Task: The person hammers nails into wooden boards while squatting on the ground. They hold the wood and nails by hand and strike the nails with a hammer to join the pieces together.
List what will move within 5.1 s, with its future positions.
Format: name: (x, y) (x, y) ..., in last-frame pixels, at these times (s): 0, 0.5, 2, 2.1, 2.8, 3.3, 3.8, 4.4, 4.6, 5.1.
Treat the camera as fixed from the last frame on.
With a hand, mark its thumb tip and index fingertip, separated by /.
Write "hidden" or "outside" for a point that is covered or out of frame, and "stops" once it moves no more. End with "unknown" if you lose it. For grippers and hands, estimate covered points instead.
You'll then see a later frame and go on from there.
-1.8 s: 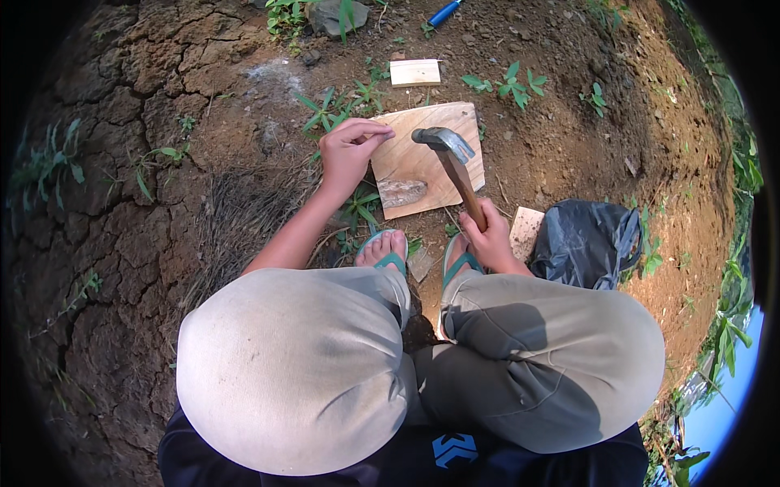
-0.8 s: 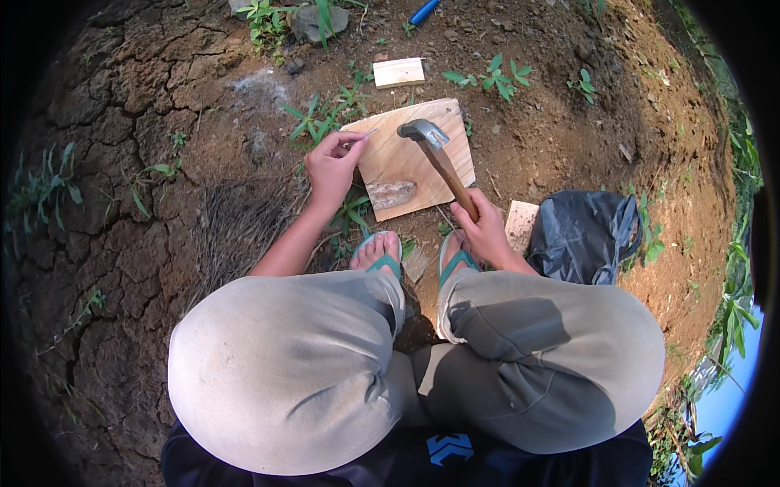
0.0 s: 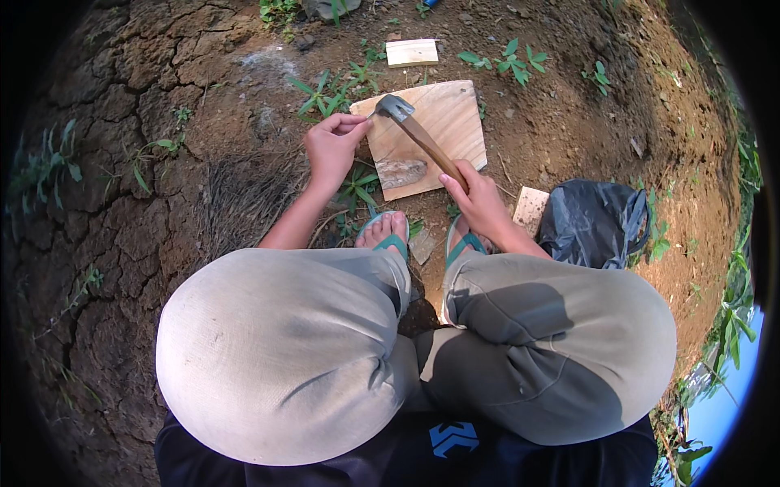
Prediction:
claw hammer with wooden handle: (423, 139) (415, 142) (342, 4) (344, 4) (347, 1) (351, 0) (359, 3) (356, 2) (357, 4) (365, 5)
small metal nail: (369, 117) (365, 121) (326, 10) (326, 11) (331, 11) (332, 8) (334, 5) (330, 8) (333, 9) (338, 16)
left hand: (368, 122)/(363, 120) (365, 127)/(363, 140) (324, 15)/(329, 24) (324, 15)/(329, 25) (330, 13)/(336, 25) (329, 13)/(337, 21) (330, 8)/(334, 20) (324, 8)/(321, 15) (326, 11)/(319, 15) (329, 15)/(327, 13)
right hand: (445, 178)/(450, 170) (443, 179)/(453, 173) (363, 26)/(381, 32) (363, 25)/(380, 31) (363, 24)/(376, 28) (363, 22)/(374, 28) (370, 26)/(382, 32) (369, 26)/(384, 30) (371, 26)/(385, 30) (378, 23)/(390, 29)

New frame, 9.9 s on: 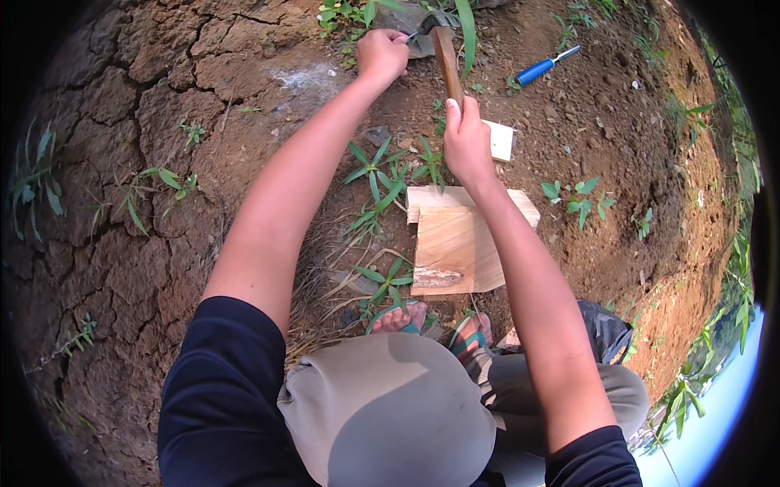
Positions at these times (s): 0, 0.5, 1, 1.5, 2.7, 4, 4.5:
claw hammer with wooden handle: (447, 63) (453, 63) (449, 53) (449, 53) (448, 63) (477, 69) (535, 152)
small metal nail: (412, 37) (415, 37) (407, 38) (410, 38) (411, 39) (406, 37) (412, 90)
left hand: (406, 38)/(407, 40) (403, 38)/(405, 41) (396, 35)/(399, 38) (399, 35)/(399, 36) (398, 33)/(400, 34) (393, 33)/(393, 34) (397, 83)/(397, 76)
right hand: (452, 101)/(457, 105) (455, 100)/(460, 106) (452, 97)/(457, 102) (447, 96)/(454, 103) (452, 101)/(461, 104) (478, 98)/(488, 107) (570, 195)/(579, 193)

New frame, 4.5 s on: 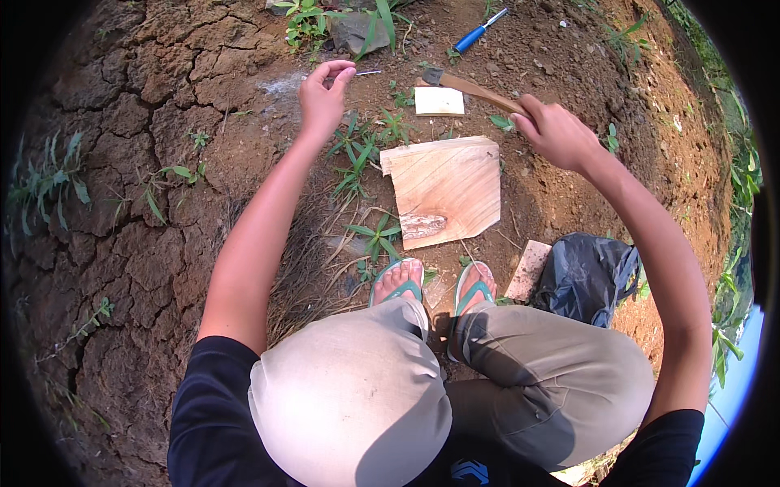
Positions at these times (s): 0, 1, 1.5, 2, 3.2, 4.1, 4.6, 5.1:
claw hammer with wooden handle: (475, 91) (467, 120) (493, 139) (497, 149) (460, 163) (544, 111) (544, 126) (535, 126)
small metal nail: (367, 73) (421, 145) (398, 156) (403, 157) (388, 143) (420, 187) (440, 220) (458, 225)
wooden board with attached narrow plank: (446, 191) (446, 191) (446, 191) (446, 191) (442, 190) (496, 198) (508, 220) (509, 212)
left hand: (354, 70)/(354, 66) (422, 152)/(422, 141) (398, 159)/(401, 151) (403, 160)/(406, 152) (395, 148)/(391, 145) (421, 178)/(417, 184) (448, 222)/(443, 223) (462, 226)/(457, 224)
right hand: (516, 116)/(528, 116) (425, 155)/(446, 134) (469, 196)/(487, 176) (469, 208)/(486, 194) (476, 205)/(484, 187) (535, 159)/(541, 143) (537, 179)/(542, 157) (531, 169)/(540, 156)

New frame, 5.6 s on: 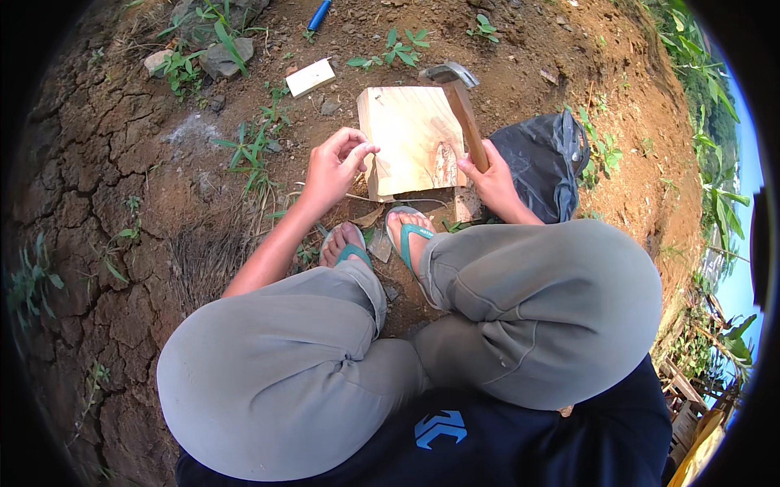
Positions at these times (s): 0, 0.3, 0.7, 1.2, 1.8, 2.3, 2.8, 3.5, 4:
claw hammer with wooden handle: (463, 112) (468, 135) (452, 138) (463, 131) (414, 91) (388, 100) (412, 120) (423, 116) (390, 97)
wooden board with attached narrow plank: (413, 140) (414, 140) (410, 141) (410, 141) (369, 126) (357, 126) (379, 130) (377, 128) (338, 128)
left hand: (372, 143)/(369, 143) (350, 136)/(355, 143) (368, 139)/(353, 153) (380, 151)/(355, 147) (349, 160)/(324, 162) (338, 161)/(313, 163) (347, 157)/(323, 156) (347, 160)/(321, 156) (285, 159)/(266, 170)
right hand: (460, 162)/(468, 154) (448, 196)/(469, 164) (444, 187)/(457, 172) (447, 178)/(456, 171) (434, 147)/(430, 114) (419, 143)/(416, 124) (432, 165)/(438, 150) (432, 166)/(436, 152) (404, 145)/(414, 135)

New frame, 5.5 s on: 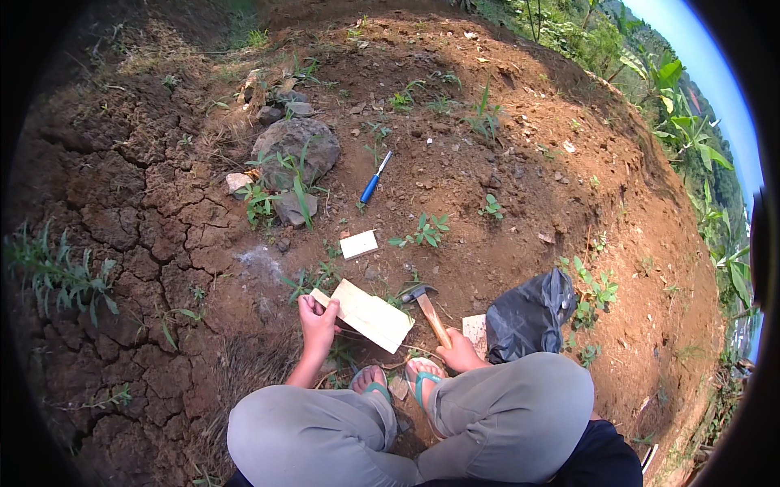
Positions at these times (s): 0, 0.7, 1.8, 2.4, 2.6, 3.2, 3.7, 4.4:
claw hammer with wooden handle: (430, 314) (421, 324) stops

